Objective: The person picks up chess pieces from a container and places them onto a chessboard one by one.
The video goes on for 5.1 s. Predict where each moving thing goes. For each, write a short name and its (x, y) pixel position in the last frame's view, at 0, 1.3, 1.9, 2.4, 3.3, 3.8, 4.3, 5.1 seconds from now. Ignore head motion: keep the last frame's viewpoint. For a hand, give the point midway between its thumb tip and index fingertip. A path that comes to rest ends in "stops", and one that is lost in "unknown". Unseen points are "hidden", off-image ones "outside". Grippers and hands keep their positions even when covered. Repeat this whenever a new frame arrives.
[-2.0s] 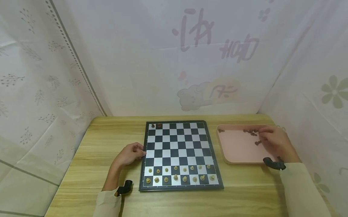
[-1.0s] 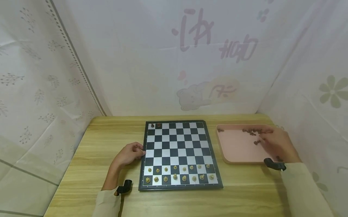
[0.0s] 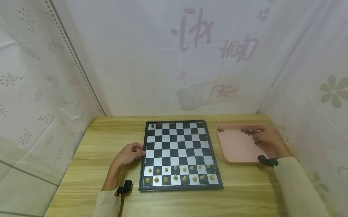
dark brown chess piece: (251, 133) (246, 136) (241, 135) (241, 136) (240, 132) (234, 130) (221, 124) (199, 117)
right hand: (259, 135) (253, 135) (250, 135) (249, 135) (247, 131) (241, 130) (227, 126) (205, 120)

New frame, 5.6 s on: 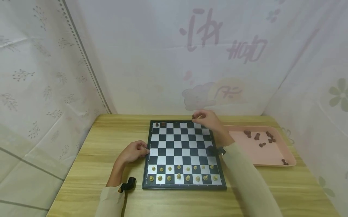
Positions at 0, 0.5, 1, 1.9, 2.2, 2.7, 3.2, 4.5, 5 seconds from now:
dark brown chess piece: (194, 117) (188, 117) (180, 118) (171, 123) stops
right hand: (199, 119) (192, 118) (185, 119) (176, 124) (175, 125) (178, 125) (193, 125) (260, 126) (263, 127)

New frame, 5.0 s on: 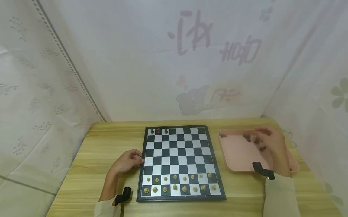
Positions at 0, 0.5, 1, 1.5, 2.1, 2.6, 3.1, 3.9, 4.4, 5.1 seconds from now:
small dark brown chess piece: (263, 148) (263, 148) (263, 148) (263, 148) (263, 148) (262, 148) (261, 146) (255, 142) hidden hidden
right hand: (263, 130) (268, 131) (271, 134) (277, 136) (275, 145) (272, 151) (270, 144) (266, 143) (261, 139) (257, 140)

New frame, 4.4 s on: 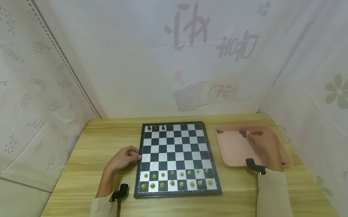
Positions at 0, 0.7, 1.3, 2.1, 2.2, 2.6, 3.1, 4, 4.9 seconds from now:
tall dark brown chess piece: (244, 134) (243, 135) (243, 137) (244, 137) (244, 136) (244, 137) (244, 133) (235, 127) (216, 121)
right hand: (256, 135) (253, 136) (255, 140) (254, 136) (253, 136) (252, 138) (251, 135) (240, 128) (220, 123)

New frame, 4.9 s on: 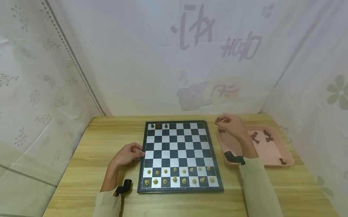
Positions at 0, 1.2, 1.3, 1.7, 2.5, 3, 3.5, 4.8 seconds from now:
tall dark brown chess piece: (219, 120) (185, 117) (182, 118) (175, 121) (173, 124) stops
right hand: (222, 122) (189, 120) (187, 121) (181, 124) (180, 126) (189, 125) (203, 125) (251, 125)

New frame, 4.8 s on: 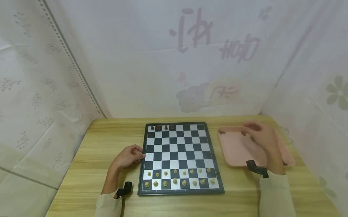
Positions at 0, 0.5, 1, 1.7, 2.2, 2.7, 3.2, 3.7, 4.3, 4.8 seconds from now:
small dark brown chess piece: (256, 142) (256, 142) (256, 142) (256, 142) (255, 140) (248, 135) (242, 132) (239, 132) (230, 131) (220, 129)
right hand: (251, 126) (262, 133) (266, 136) (266, 138) (264, 135) (256, 136) (249, 134) (245, 133) (236, 131) (226, 129)

